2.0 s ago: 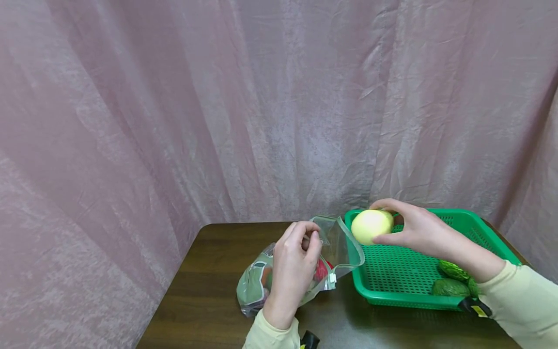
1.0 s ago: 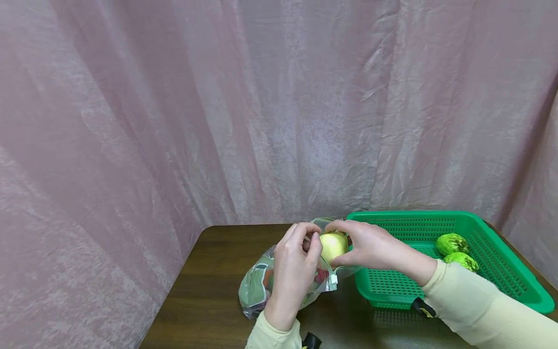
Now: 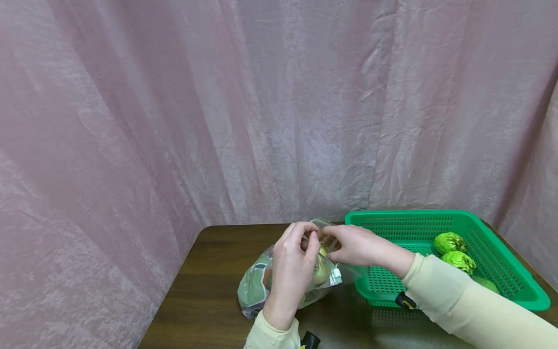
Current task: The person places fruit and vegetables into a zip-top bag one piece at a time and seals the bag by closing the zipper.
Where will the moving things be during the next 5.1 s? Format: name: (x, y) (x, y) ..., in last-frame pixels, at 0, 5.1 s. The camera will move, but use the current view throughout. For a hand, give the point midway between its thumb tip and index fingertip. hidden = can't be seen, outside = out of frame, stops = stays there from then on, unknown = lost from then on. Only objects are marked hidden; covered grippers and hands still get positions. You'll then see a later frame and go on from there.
pale yellow apple: (319, 269) (312, 286)
dark green avocado: (485, 286) (459, 263)
right hand: (319, 252) (448, 265)

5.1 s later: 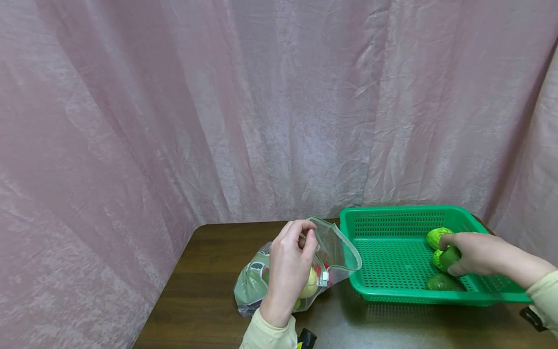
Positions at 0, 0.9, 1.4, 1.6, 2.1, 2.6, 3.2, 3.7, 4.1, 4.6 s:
dark green avocado: (451, 258) (411, 231) (390, 227) (378, 228) (344, 234) (330, 243) (327, 252) (331, 261) stops
right hand: (441, 259) (400, 233) (380, 227) (369, 227) (337, 234) (322, 242) (320, 251) (329, 246) (349, 240) (385, 240)

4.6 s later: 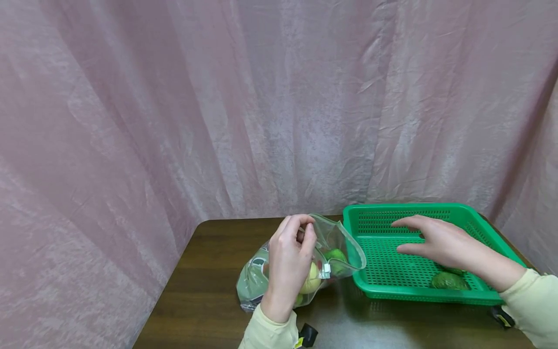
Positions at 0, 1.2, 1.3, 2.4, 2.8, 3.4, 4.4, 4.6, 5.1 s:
dark green avocado: (448, 282) (448, 282) (448, 282) hidden hidden hidden (394, 234) (384, 229) (354, 232)
right hand: (390, 238) (434, 266) (434, 266) unknown

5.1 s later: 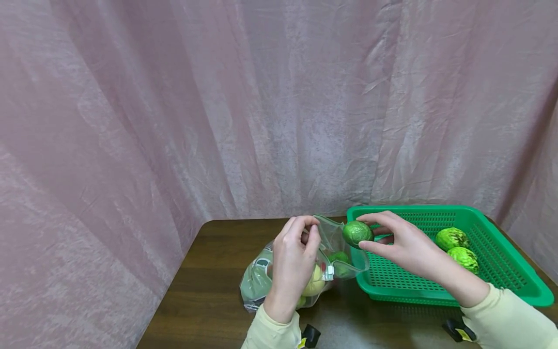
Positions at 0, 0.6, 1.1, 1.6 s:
dark green avocado: (357, 234) (336, 245) (329, 251) (328, 253)
right hand: (355, 231) (331, 243) (327, 243) (345, 241)

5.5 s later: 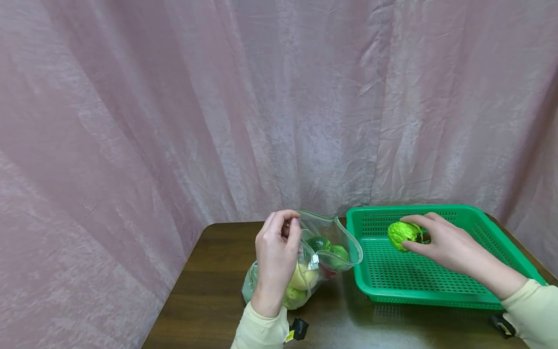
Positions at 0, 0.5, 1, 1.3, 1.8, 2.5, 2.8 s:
bright green artichoke: (405, 236) (383, 225) (349, 228) (330, 232) (315, 240) (313, 250) (313, 250)
right hand: (398, 233) (379, 222) (347, 224) (328, 226) (314, 236) (329, 241) unknown

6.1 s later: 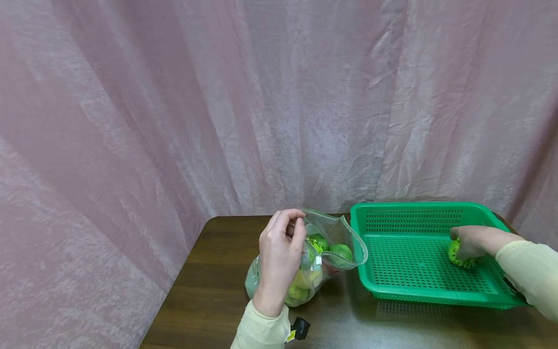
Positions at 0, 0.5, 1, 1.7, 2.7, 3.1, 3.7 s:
bright green artichoke: hidden hidden hidden (381, 222) (329, 236) (323, 242) (321, 242)

